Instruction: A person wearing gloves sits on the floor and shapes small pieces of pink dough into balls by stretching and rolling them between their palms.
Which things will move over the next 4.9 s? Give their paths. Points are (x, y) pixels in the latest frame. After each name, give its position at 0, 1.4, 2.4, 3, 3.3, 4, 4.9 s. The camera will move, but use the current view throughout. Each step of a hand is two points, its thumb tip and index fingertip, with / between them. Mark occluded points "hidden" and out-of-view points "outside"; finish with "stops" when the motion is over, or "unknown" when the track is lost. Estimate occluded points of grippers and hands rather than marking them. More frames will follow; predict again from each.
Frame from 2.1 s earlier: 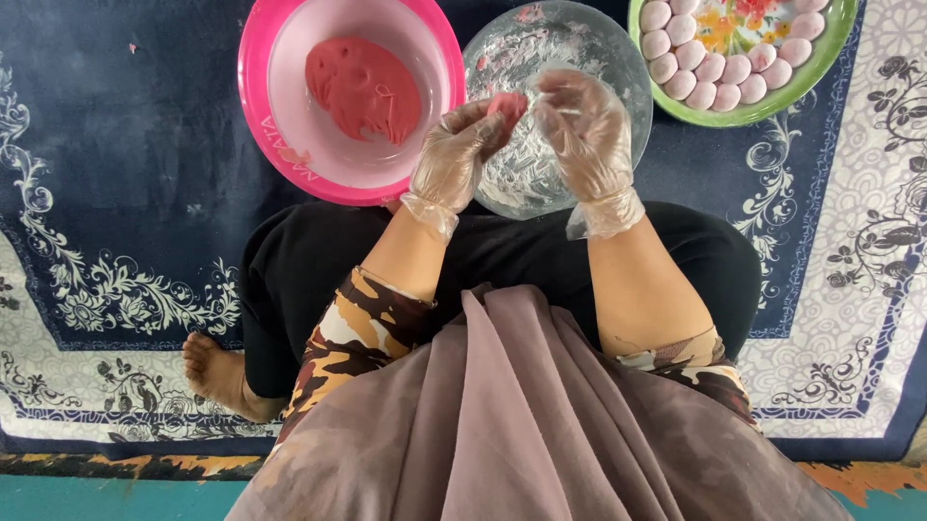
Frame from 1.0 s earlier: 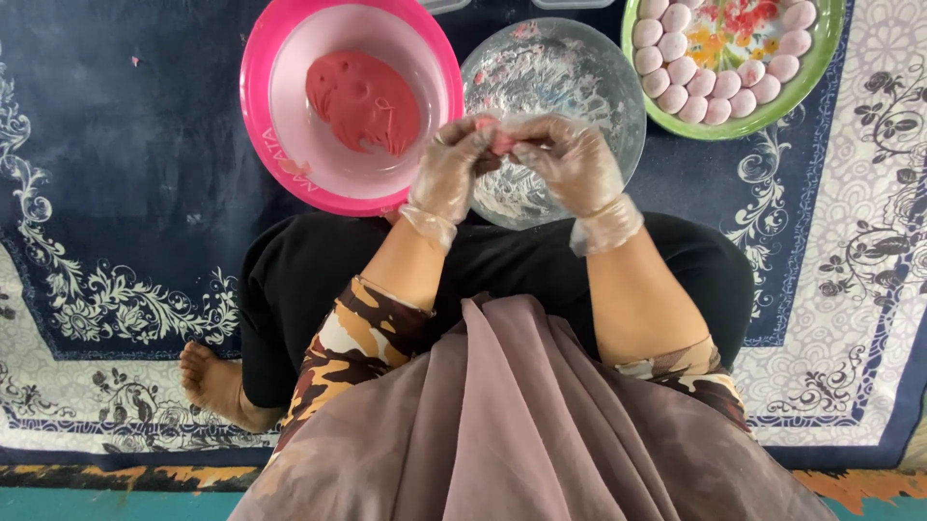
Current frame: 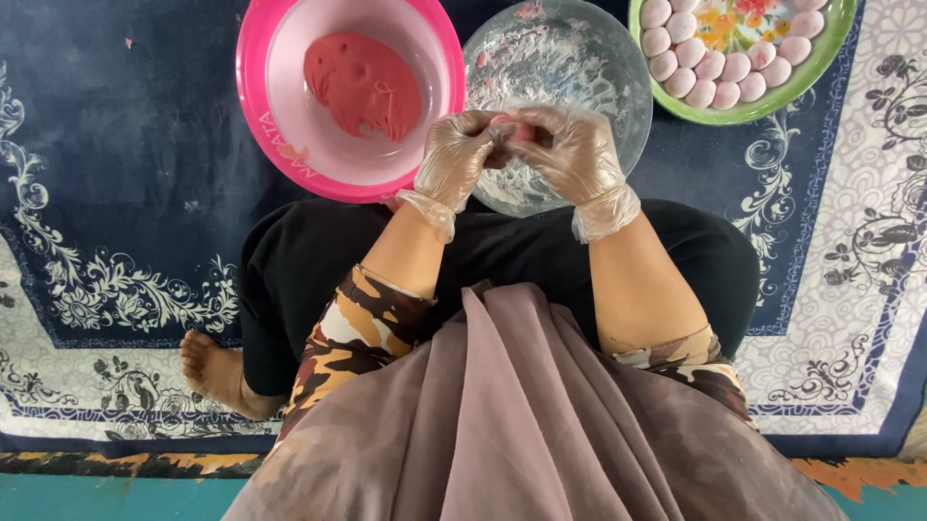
left hand: (509, 118)/(508, 124) (502, 125)/(509, 112) (504, 133)/(516, 123) (480, 104)/(509, 115) (508, 131)/(506, 114) (482, 113)/(487, 112) (487, 122)/(507, 115)
right hand: (498, 146)/(506, 118) (542, 103)/(540, 74) (503, 152)/(535, 117) (521, 136)/(516, 108) (524, 132)/(526, 87) (562, 101)/(560, 79) (522, 129)/(521, 120)

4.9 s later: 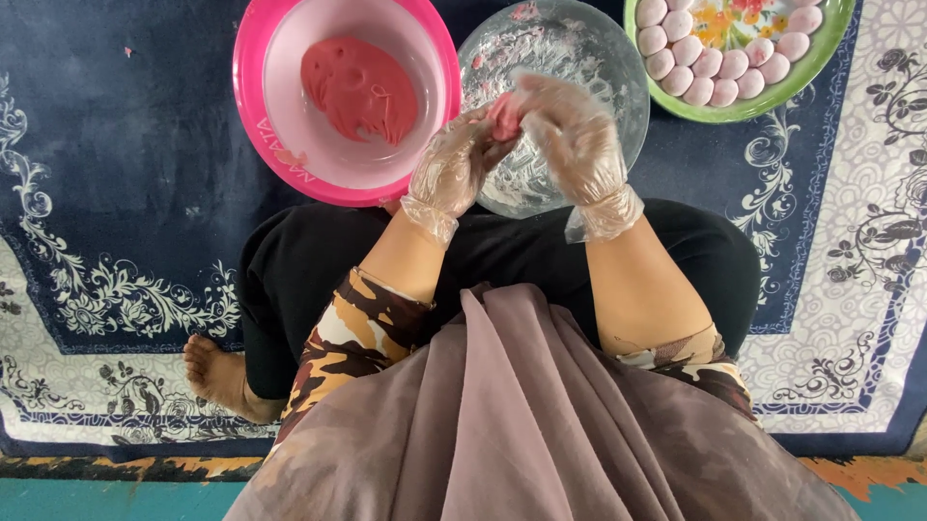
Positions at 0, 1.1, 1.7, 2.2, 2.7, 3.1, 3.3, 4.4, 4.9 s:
small piece of pink dough: (505, 114) (519, 118) (520, 124) (524, 112) (512, 122) (513, 120) (504, 123) (525, 135) (530, 141)
left hand: (484, 123)/(504, 117) (512, 131)/(516, 113) (504, 130)/(510, 125) (499, 128)/(506, 120) (504, 139)/(504, 89) (503, 129)/(503, 117) (493, 129)/(488, 123) (515, 146)/(514, 132) (503, 138)/(511, 145)
right hand: (519, 130)/(517, 121) (508, 142)/(512, 104) (532, 125)/(531, 110) (524, 119)/(544, 112) (520, 140)/(527, 112) (529, 135)/(535, 122) (512, 139)/(526, 122) (515, 152)/(515, 120) (512, 158)/(512, 125)

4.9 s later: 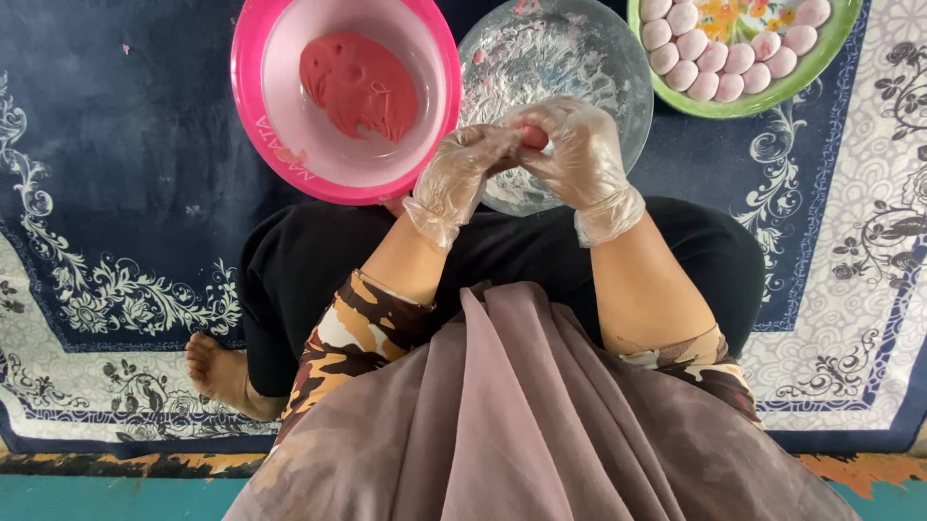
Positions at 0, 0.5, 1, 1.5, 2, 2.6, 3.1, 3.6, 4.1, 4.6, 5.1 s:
small piece of pink dough: (532, 136) (517, 122) (524, 137) (527, 140) (519, 126) (529, 131) (486, 151) hidden hidden hidden hidden
left hand: (503, 133)/(512, 140) (497, 131)/(493, 121) (504, 137)/(500, 133) (497, 134)/(503, 129) (492, 123)/(508, 120) (507, 122)/(516, 127) (447, 94)/(499, 77) (453, 105)/(542, 87) (397, 102)/(485, 64) (410, 97)/(511, 85) (443, 109)/(488, 84)
right hand: (513, 154)/(513, 119) (511, 160)/(520, 91) (512, 166)/(510, 113) (514, 154)/(510, 125) (504, 152)/(503, 95) (508, 133)/(507, 117) (488, 128)/(503, 116) (487, 137)/(480, 69) (443, 194)/(452, 105) (481, 142)/(486, 63) (441, 221)/(431, 137)

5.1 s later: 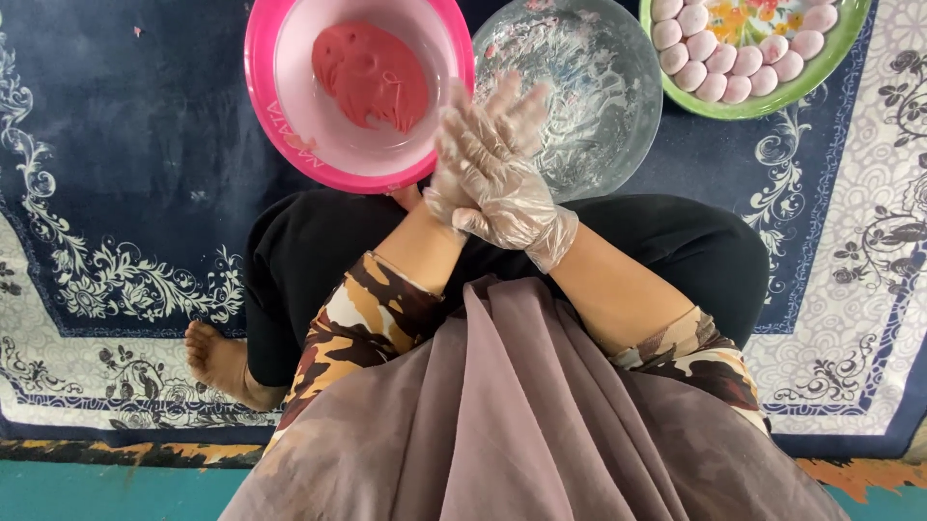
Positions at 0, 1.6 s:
left hand: (452, 100)/(500, 75) (503, 82)/(519, 64)
right hand: (448, 213)/(441, 128) (445, 235)/(428, 164)

